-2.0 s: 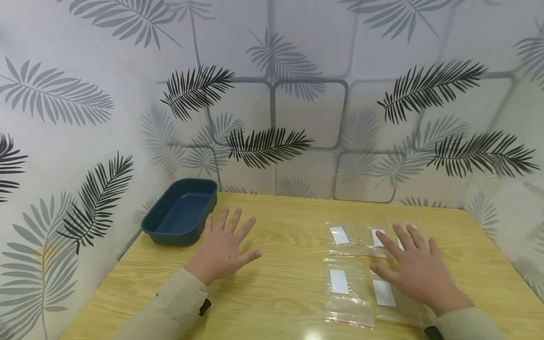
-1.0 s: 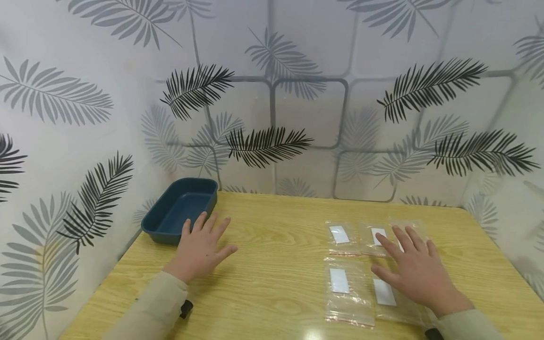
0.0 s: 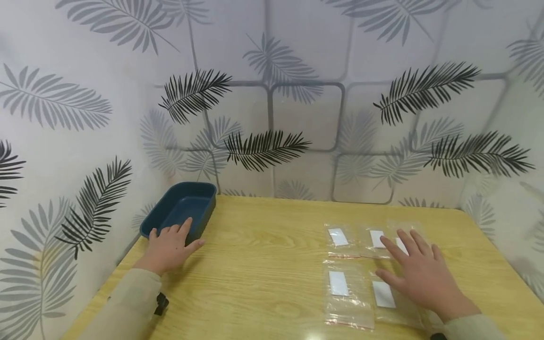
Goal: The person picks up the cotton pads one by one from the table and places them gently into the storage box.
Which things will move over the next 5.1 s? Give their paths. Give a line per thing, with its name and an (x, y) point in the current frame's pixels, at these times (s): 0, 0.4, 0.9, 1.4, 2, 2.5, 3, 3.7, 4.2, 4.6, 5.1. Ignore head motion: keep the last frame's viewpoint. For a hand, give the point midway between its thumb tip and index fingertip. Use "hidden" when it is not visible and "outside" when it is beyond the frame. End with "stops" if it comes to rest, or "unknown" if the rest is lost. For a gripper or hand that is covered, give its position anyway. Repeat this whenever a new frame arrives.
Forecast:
blue plastic storage box: (179, 212) (179, 213) (179, 214) (188, 220) (206, 226) (219, 231) (229, 234) (245, 240) (260, 245) (279, 250) (286, 255)
left hand: (205, 225) (205, 230) (198, 238) (212, 243) (231, 252) (244, 258) (252, 263) (267, 271) (282, 279) (300, 285) (293, 243)
right hand: (370, 247) (373, 248) (371, 249) (371, 251) (366, 252) (363, 253) (359, 255) (354, 256) (353, 256) (352, 256) (348, 255)

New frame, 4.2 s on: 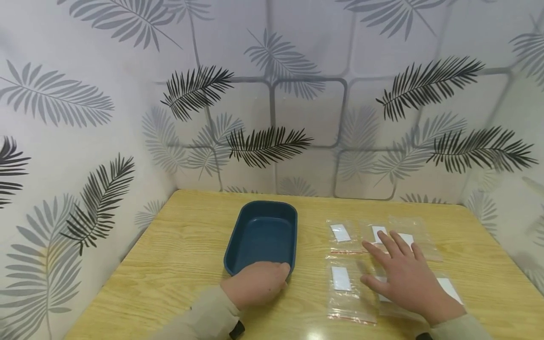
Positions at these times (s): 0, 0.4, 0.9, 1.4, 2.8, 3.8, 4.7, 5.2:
blue plastic storage box: (263, 241) (282, 246) (289, 251) stops
left hand: (285, 274) (303, 281) (296, 239) (260, 220) (262, 224) stops
right hand: (356, 252) (355, 252) (350, 251) (342, 252) (340, 269) (339, 273) stops

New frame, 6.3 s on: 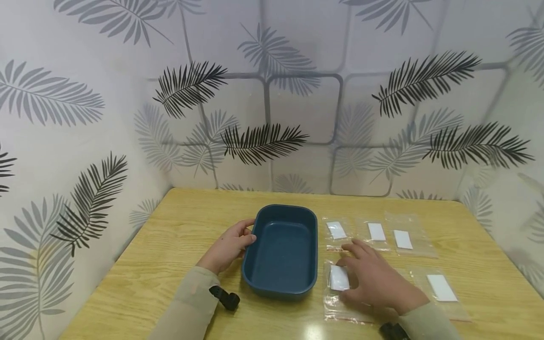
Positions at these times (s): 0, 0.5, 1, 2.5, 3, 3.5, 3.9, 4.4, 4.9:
cotton pad in clear zip bag: (345, 289) (344, 276) (324, 261) (279, 254) stops
right hand: (334, 271) (333, 259) (316, 245) (283, 224) (297, 221) (323, 217) (329, 222) (330, 229) (330, 234)

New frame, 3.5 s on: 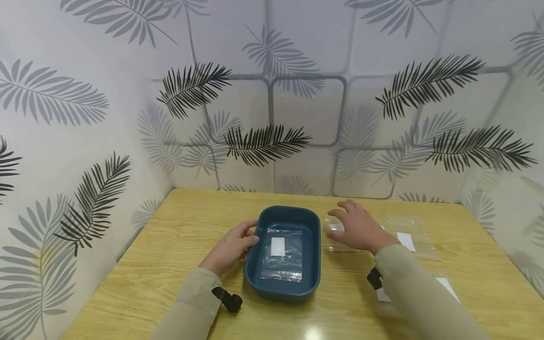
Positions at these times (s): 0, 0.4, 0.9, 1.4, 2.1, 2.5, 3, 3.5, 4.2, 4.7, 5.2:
cotton pad in clear zip bag: (338, 235) (338, 235) (343, 239) (344, 243) (344, 247) (345, 249) (344, 251) (340, 242) (303, 237) (291, 235) (287, 253)
right hand: (325, 219) (332, 223) (333, 231) (332, 236) (334, 239) (335, 241) (335, 241) (332, 232) (297, 228) (285, 227) (286, 225)

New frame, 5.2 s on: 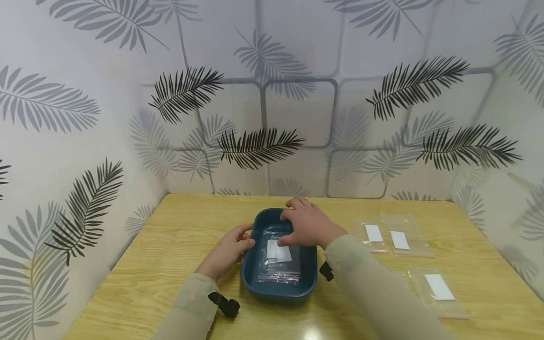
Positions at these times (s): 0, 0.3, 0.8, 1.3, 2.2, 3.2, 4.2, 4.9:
cotton pad in clear zip bag: (372, 234) (372, 234) (372, 234) (372, 234) (372, 234) (370, 236) (366, 238) (349, 237)
right hand: (281, 226) (284, 225) (301, 225) (316, 223) (357, 223) (363, 233) (357, 232) (343, 231)

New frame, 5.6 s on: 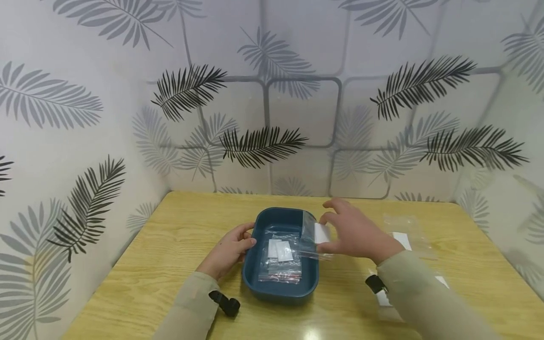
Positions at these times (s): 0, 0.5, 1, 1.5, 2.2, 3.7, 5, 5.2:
cotton pad in clear zip bag: (318, 237) (296, 239) (289, 240) (285, 253) stops
right hand: (317, 233) (297, 233) (290, 234) (288, 232) (304, 231) (377, 279) stops

